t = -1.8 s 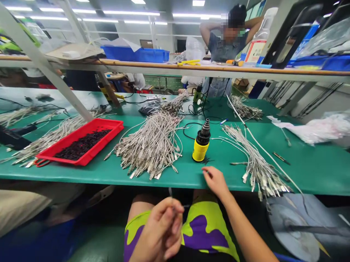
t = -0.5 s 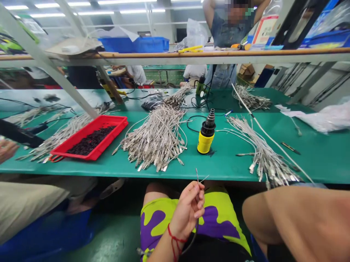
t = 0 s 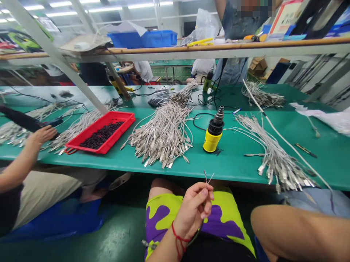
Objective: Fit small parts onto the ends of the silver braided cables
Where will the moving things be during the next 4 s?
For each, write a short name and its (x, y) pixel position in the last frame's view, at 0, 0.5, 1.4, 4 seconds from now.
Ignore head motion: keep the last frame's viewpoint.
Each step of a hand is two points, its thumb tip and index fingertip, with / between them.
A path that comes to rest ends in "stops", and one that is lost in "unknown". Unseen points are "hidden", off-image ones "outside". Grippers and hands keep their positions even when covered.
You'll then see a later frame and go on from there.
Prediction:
silver braided cable: (196, 233) (198, 181) (180, 195) (148, 258)
left hand: (208, 189)/(210, 189) (198, 183)/(202, 181) (193, 189)/(192, 188) (210, 240)/(209, 224)

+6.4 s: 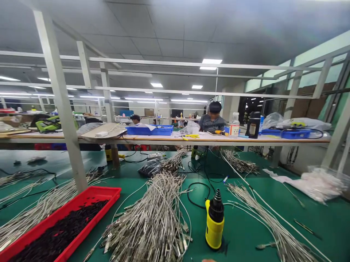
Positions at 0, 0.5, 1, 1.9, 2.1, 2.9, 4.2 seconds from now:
silver braided cable: hidden hidden (247, 230) (250, 232) (245, 233) outside (233, 237)

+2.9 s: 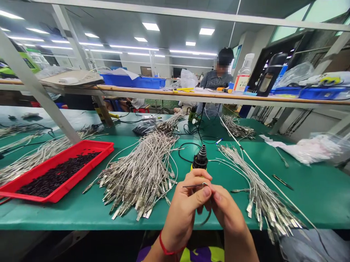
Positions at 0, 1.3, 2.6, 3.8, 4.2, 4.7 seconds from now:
silver braided cable: (208, 215) (203, 189) (201, 183) (200, 180) (199, 180) (208, 208)
left hand: (213, 188)/(215, 193) (199, 184)/(200, 183) (198, 179)/(197, 181) (196, 175)/(195, 176) (195, 176)/(194, 176) (206, 231)/(214, 248)
right hand: (212, 191)/(203, 208) (206, 195)/(203, 210) (202, 189)/(197, 206) (201, 186)/(198, 205) (201, 186)/(197, 205) (236, 165)/(228, 179)

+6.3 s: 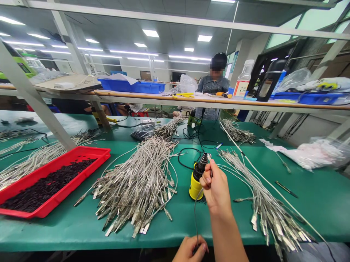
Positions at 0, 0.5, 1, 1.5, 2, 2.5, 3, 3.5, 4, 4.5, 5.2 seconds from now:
silver braided cable: (196, 210) (196, 210) (197, 210) (198, 211) (199, 211) (200, 209) (219, 214) (224, 211) (223, 207) stops
left hand: (206, 246)/(207, 254) (207, 247)/(208, 256) (208, 247)/(208, 256) (208, 248)/(208, 256) (208, 248)/(209, 256) (208, 248)/(208, 256) (206, 242)/(203, 228) (205, 239)/(207, 235) stops
right hand: (215, 158)/(206, 169) (216, 159)/(207, 169) (218, 159)/(210, 171) (221, 161)/(212, 171) (223, 161)/(215, 172) (225, 162)/(217, 173) (226, 168)/(220, 171) (214, 170)/(218, 178) (210, 164)/(219, 176) (208, 164)/(216, 176) (208, 164)/(213, 175)

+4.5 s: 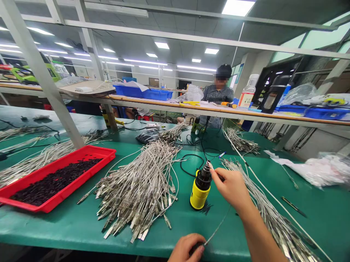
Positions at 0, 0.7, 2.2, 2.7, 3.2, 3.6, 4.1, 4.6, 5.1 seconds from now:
silver braided cable: (224, 217) (225, 218) (226, 219) (226, 221) (220, 217) (219, 218) stops
left hand: (205, 251)/(207, 248) (205, 250)/(207, 247) (205, 252)/(208, 249) (206, 253)/(208, 250) (207, 257)/(208, 253) stops
right hand: (211, 172)/(219, 184) (211, 171)/(216, 183) (209, 175)/(216, 189) (208, 178)/(216, 191) (228, 169)/(229, 180) (225, 171)/(228, 179) (223, 170)/(227, 179) (220, 170)/(224, 179) (217, 169)/(221, 178)

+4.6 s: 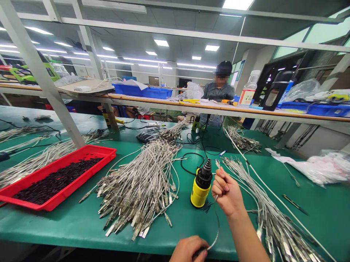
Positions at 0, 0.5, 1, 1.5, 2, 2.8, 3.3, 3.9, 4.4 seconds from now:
silver braided cable: (218, 218) (217, 218) (230, 223) (242, 220) (245, 219) (240, 207) (241, 207) (239, 205) (239, 204)
right hand: (220, 168)/(224, 177) (217, 167)/(221, 176) (220, 190)/(221, 195) (222, 180)/(234, 190) (235, 182)/(239, 181) (245, 170)/(233, 170) (240, 169)/(229, 168) (233, 164)/(222, 165) (232, 163)/(221, 164)

